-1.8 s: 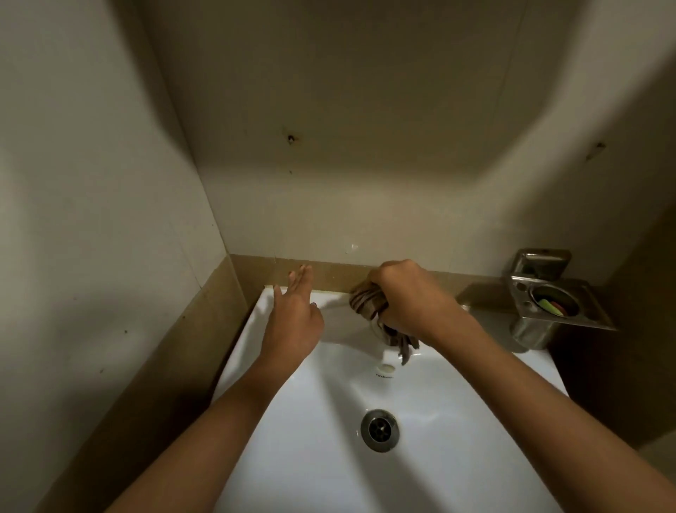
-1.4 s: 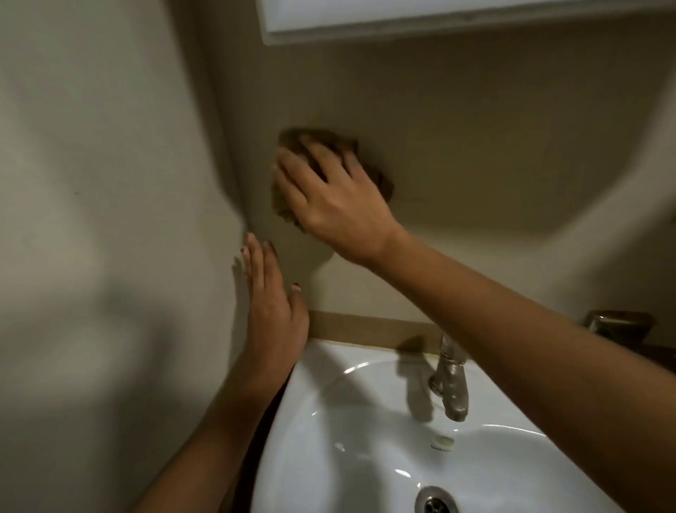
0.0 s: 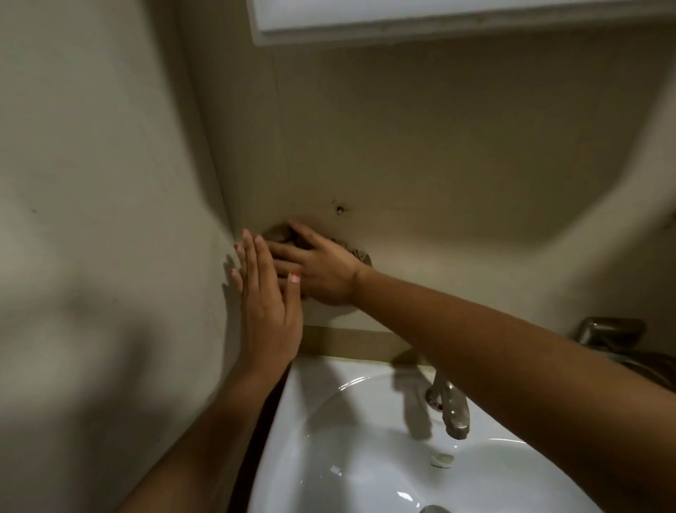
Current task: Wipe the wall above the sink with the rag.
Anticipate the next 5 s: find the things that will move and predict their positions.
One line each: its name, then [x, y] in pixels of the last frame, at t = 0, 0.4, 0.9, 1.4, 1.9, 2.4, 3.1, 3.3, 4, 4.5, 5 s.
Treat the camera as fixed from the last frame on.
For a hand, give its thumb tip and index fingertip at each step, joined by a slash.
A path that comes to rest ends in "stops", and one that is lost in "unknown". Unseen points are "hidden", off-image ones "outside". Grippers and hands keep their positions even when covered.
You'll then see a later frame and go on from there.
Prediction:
brown rag: [312, 254] [294, 156] [322, 311] [378, 326] [366, 157] [542, 134] [409, 310] [413, 304] [496, 240] [481, 320] [549, 162]
left hand: [292, 269]/[252, 232] [292, 221]/[253, 181] [294, 296]/[265, 262] [314, 277]/[280, 239] [343, 241]/[295, 197] [388, 245]/[349, 197] [371, 281]/[332, 238] [387, 278]/[346, 231] [491, 267]/[461, 205] [482, 301]/[471, 238] [550, 197]/[485, 142]
right hand: [296, 282]/[256, 264] [291, 186]/[256, 156] [322, 332]/[296, 317] [366, 305]/[336, 309] [371, 179]/[331, 148] [503, 157]/[516, 90] [433, 327]/[388, 319] [430, 311]/[390, 306] [459, 274]/[469, 225] [449, 339]/[470, 301] [507, 190]/[525, 128]

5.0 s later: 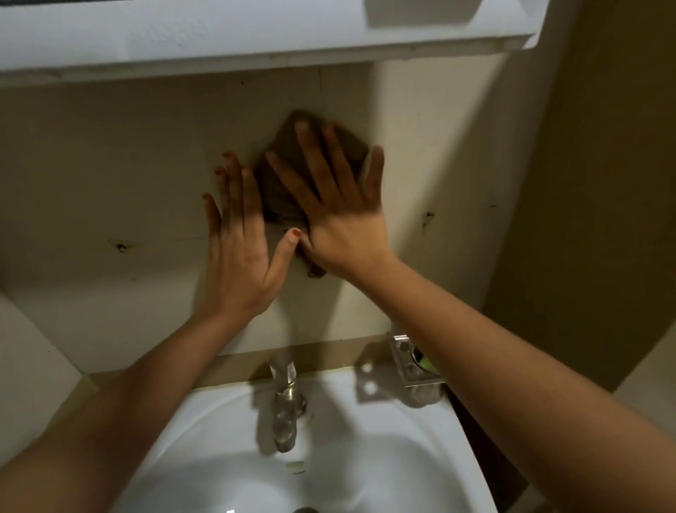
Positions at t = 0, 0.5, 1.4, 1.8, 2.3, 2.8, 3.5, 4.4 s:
brown rag: [308, 180] [428, 183] [333, 342] [357, 274] [418, 196] [212, 141] [74, 278] [142, 226]
left hand: [296, 218]/[238, 168] [384, 213]/[333, 152] [304, 281]/[254, 234] [334, 251]/[286, 197] [333, 211]/[277, 148] [115, 197]/[22, 145] [70, 318]/[2, 293] [113, 300]/[44, 271]
right hand: [280, 210]/[275, 150] [396, 202]/[450, 147] [302, 360]/[337, 311] [316, 272]/[380, 239] [371, 191]/[436, 143] [160, 154]/[188, 93] [49, 323]/[8, 280] [144, 283]/[98, 233]

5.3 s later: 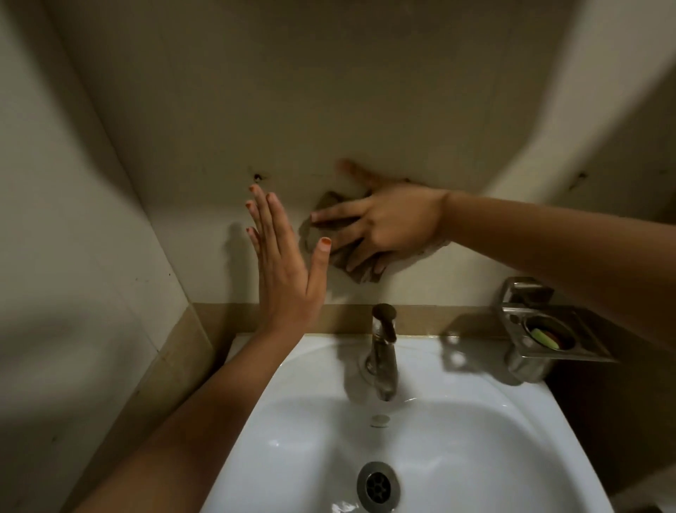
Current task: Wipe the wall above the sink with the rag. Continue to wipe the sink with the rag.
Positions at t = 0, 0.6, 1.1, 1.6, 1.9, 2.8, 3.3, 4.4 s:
brown rag: [354, 233] [408, 282] [434, 367] [480, 390] [437, 376] [443, 389] [439, 441] [447, 510]
left hand: [330, 229]/[270, 190] [402, 264]/[346, 219] [357, 351]/[332, 317] [394, 405]/[368, 395] [403, 409]/[367, 382] [400, 458]/[370, 403] [410, 484]/[389, 424] outside/[386, 490]
right hand: [380, 248]/[353, 251] [409, 320]/[372, 293] [415, 389]/[395, 341] [435, 376]/[456, 346] [398, 382]/[401, 347] [407, 414]/[410, 367] [406, 480]/[402, 431] outside/[403, 485]

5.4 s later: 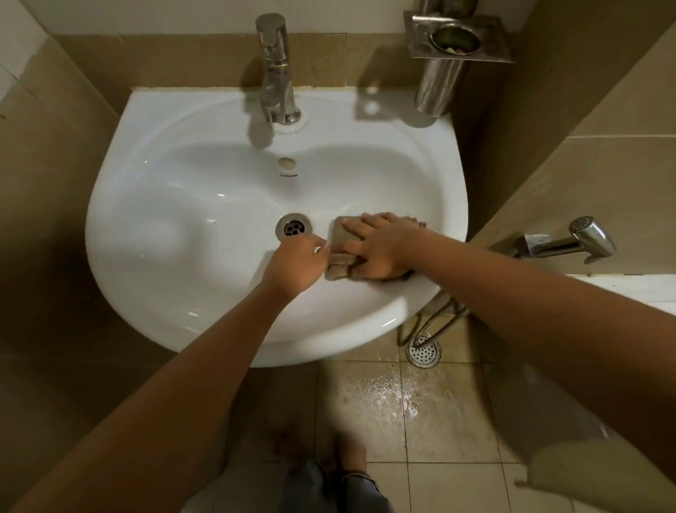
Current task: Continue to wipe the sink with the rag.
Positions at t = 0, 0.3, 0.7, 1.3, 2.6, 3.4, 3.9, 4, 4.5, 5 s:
brown rag: [364, 249] [414, 240] [355, 309] [196, 322] [185, 123] [206, 197] [226, 181] [240, 181] [244, 145] [213, 135]
left hand: [323, 243]/[321, 253] [334, 245]/[326, 268] [277, 271]/[286, 277] [73, 266]/[77, 245] [138, 164]/[140, 165] [154, 169]/[143, 146] [203, 213]/[199, 174] [205, 218]/[203, 176] [183, 167]/[178, 125] [158, 137]/[129, 97]
right hand: [349, 266]/[335, 233] [376, 262]/[372, 241] [293, 309]/[311, 307] [140, 320]/[169, 294] [154, 121]/[170, 88] [175, 212]/[193, 177] [201, 196]/[209, 158] [219, 194]/[225, 153] [210, 130]/[242, 110] [149, 117]/[190, 88]

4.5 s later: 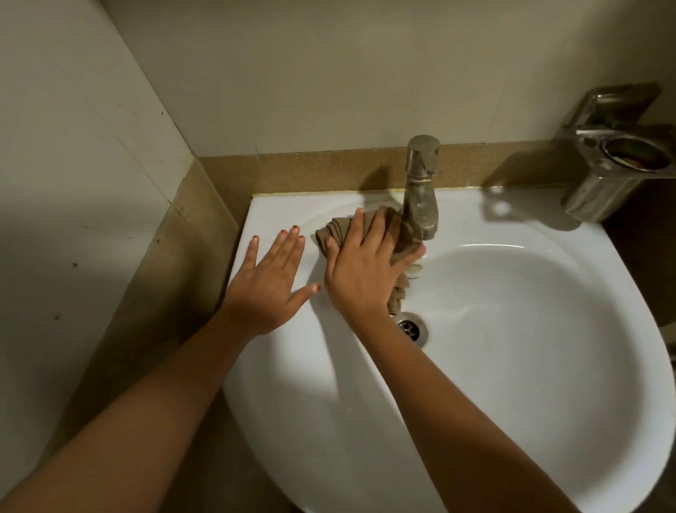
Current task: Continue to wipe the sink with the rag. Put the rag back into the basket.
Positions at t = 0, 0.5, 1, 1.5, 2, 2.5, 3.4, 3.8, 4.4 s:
brown rag: [365, 249] [333, 239] [312, 243] [308, 276] [613, 397] hidden hidden hidden hidden
left hand: [319, 282]/[302, 231] [298, 253]/[262, 209] [292, 249]/[256, 207] [272, 251]/[248, 239] [645, 408]/[598, 399] unknown
right hand: [336, 237]/[363, 213] [277, 226]/[312, 194] [260, 239]/[285, 219] [259, 257]/[270, 255] [565, 210]/[637, 282] unknown

